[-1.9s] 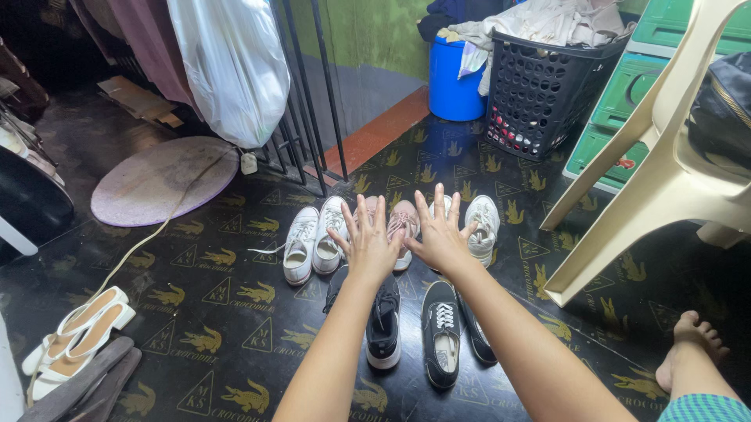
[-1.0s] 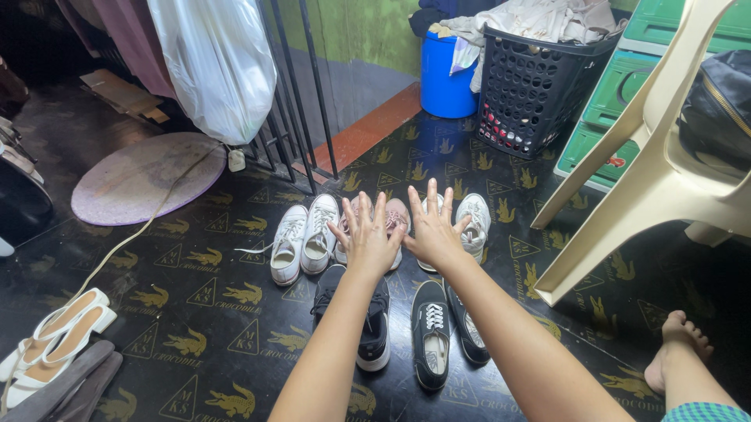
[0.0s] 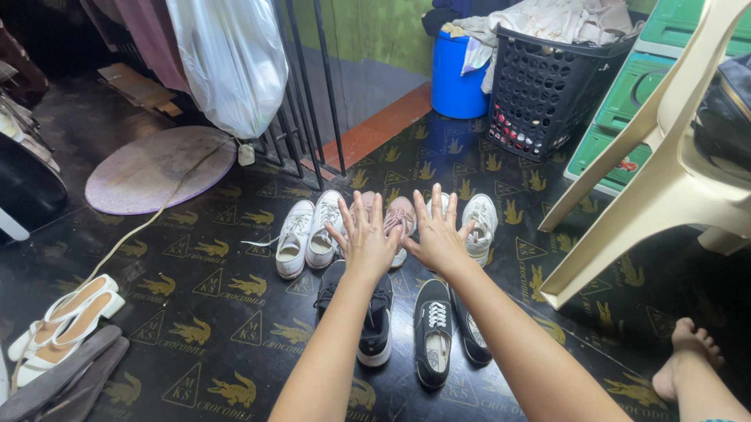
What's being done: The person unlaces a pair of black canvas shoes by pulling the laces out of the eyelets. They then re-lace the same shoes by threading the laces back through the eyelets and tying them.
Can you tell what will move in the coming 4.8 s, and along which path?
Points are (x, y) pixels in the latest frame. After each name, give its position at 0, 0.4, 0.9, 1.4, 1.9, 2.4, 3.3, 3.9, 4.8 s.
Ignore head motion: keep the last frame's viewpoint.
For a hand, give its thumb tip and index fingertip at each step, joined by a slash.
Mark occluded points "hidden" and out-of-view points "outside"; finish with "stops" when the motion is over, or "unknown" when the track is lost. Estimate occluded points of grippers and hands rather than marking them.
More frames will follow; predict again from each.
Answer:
black canvas shoe: (433, 332) (433, 332) (427, 333) (417, 251) (412, 202) (407, 212) (412, 226) (408, 230) (404, 231)
white shoelace: (438, 313) (438, 313) (430, 317) (418, 243) (411, 200) (411, 208) (417, 225) (412, 229) (406, 230)
left hand: (400, 230)/(377, 195) (401, 236)/(379, 203) (397, 286)/(379, 253) (413, 274)/(422, 274) (383, 218)/(407, 213) (386, 217)/(412, 214) (409, 240)/(411, 238) (404, 244)/(399, 242) (396, 242)/(398, 242)
right hand: (401, 243)/(417, 193) (411, 254)/(426, 205) (440, 344)/(440, 318) (434, 268)/(434, 251) (419, 235)/(421, 211) (412, 237)/(411, 229) (416, 248)/(418, 243) (411, 248)/(420, 241) (406, 245)/(413, 240)

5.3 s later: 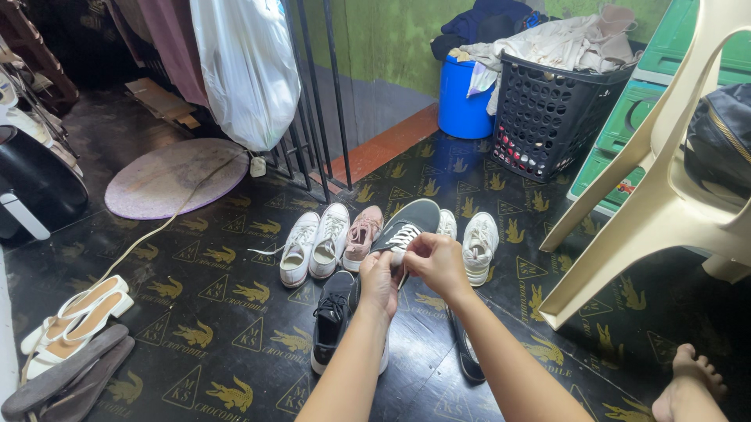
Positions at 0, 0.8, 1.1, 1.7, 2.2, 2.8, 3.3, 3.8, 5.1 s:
black canvas shoe: (398, 240) (399, 243) (397, 242) (385, 249) (384, 251) (385, 253) (394, 249) (385, 250) (398, 239)
left hand: (393, 252)/(393, 250) (398, 252)/(400, 251) (398, 255)/(399, 248) (393, 253)/(398, 257) (399, 261)/(400, 254) (401, 266)/(400, 259) (403, 264)/(403, 254) (398, 263)/(400, 254) (373, 238)/(390, 238)
right hand: (409, 255)/(409, 255) (410, 259)/(414, 252) (414, 261)/(411, 258) (407, 270)/(410, 265) (410, 272)/(412, 264) (412, 270)/(408, 262) (418, 260)/(415, 259) (406, 261)/(407, 255) (409, 256)/(417, 256)

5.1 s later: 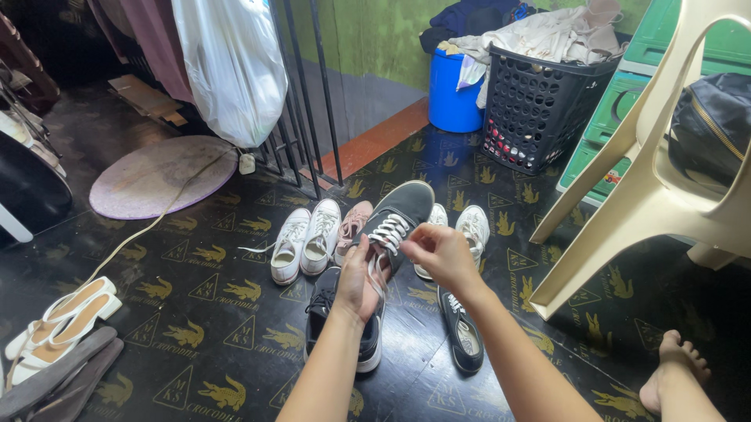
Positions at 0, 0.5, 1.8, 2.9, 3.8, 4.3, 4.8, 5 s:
black canvas shoe: (387, 232) (391, 234) (386, 240) (388, 241) (381, 252) stops
white shoelace: (391, 233) (396, 234) (394, 237) (396, 241) (396, 271) (390, 260) (393, 253) (388, 245)
left hand: (362, 232)/(378, 231) (366, 234)/(390, 236) (363, 231)/(382, 229) (350, 235)/(380, 232) (372, 249)/(384, 251) (361, 242)/(381, 240) (359, 244)/(382, 242) (350, 247)/(370, 243)
right hand: (398, 248)/(406, 249) (409, 240)/(407, 245) (415, 238)/(417, 237) (410, 229)/(407, 241) (397, 253)/(403, 248) (389, 250)/(394, 242) (398, 227)/(394, 232) (415, 215)/(416, 211)

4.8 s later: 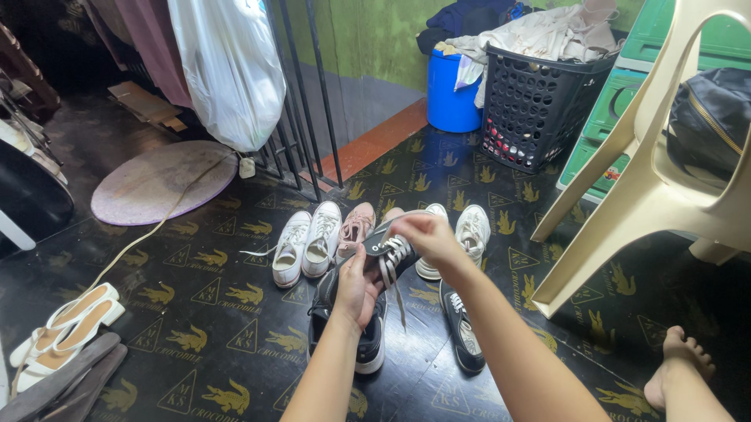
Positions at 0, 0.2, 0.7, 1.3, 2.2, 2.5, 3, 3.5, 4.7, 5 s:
black canvas shoe: (383, 249) (378, 247) (384, 246) (384, 243) (373, 248) (370, 245) (370, 232) (366, 239) (364, 236) (361, 229)
white shoelace: (393, 253) (387, 245) (393, 244) (392, 243) (384, 243) (384, 241) (378, 231) (369, 227) (375, 244) (371, 236)
left hand: (359, 244)/(381, 242) (350, 248)/(369, 243) (355, 248)/(374, 242) (357, 245)/(377, 240) (361, 243)/(381, 241) (360, 240)/(381, 238) (360, 239)/(374, 239) (351, 241)/(363, 244) (345, 227)/(369, 225) (338, 228)/(362, 222)
right hand: (397, 227)/(394, 231) (414, 214)/(415, 211) (419, 207)/(421, 203) (401, 260)/(401, 257) (385, 246)/(392, 247) (387, 254)/(394, 251) (382, 224)/(385, 235) (381, 175)/(384, 171) (370, 232)/(385, 237) (373, 225)/(383, 233)

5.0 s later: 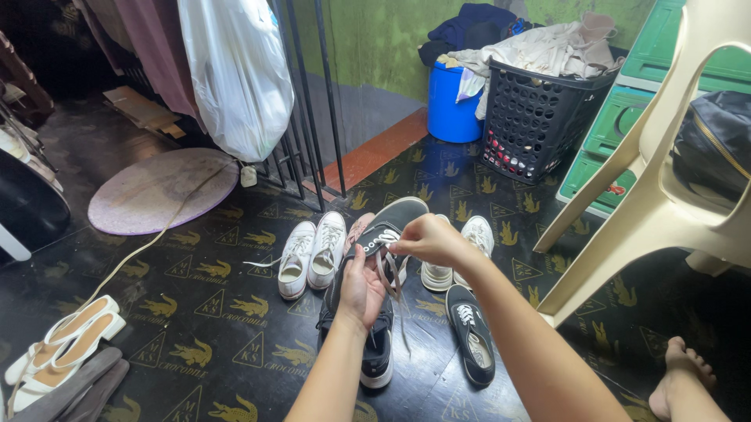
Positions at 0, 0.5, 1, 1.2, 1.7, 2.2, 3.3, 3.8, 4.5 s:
left hand: (356, 244)/(379, 238) (355, 249)/(372, 245) (350, 248)/(378, 240) (354, 246)/(384, 236) (355, 243)/(383, 234) (356, 237)/(382, 229) (327, 237)/(377, 234) (340, 243)/(371, 226) (340, 241)/(375, 233)
right hand: (391, 241)/(401, 249) (399, 204)/(400, 219) (405, 231)/(402, 224) (391, 255)/(396, 253) (391, 255)/(401, 251) (393, 232)/(394, 242) (396, 252)/(392, 252) (397, 245)/(401, 243) (394, 232)/(394, 232)

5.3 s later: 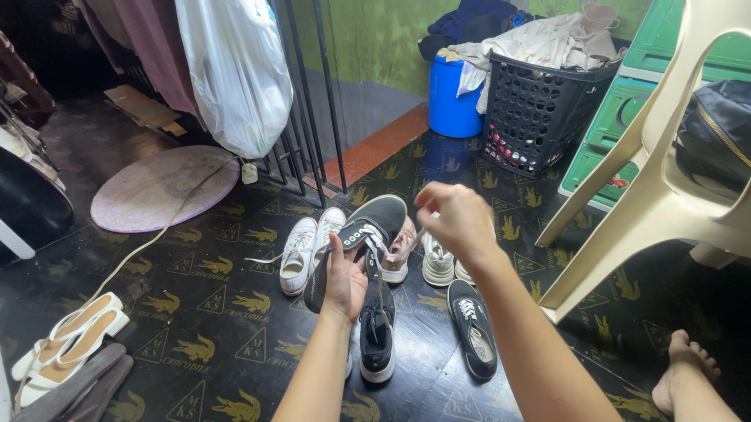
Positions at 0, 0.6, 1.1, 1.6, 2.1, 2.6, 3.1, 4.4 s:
white shoelace: (375, 244) (391, 260) (390, 249) (383, 244) (386, 239) (388, 252) (388, 262) (384, 241)
left hand: (328, 236)/(357, 227) (361, 236)/(379, 228) (364, 239)/(377, 230) (346, 237)/(365, 228) (345, 237)/(370, 227) (347, 236)/(370, 222) (352, 237)/(376, 225) (336, 241)/(363, 235)
right hand: (426, 210)/(423, 204) (386, 230)/(389, 228) (388, 224)/(390, 223) (392, 214)/(393, 218) (408, 209)/(413, 205) (394, 219)/(398, 215) (387, 226)/(389, 221) (419, 194)/(417, 198)

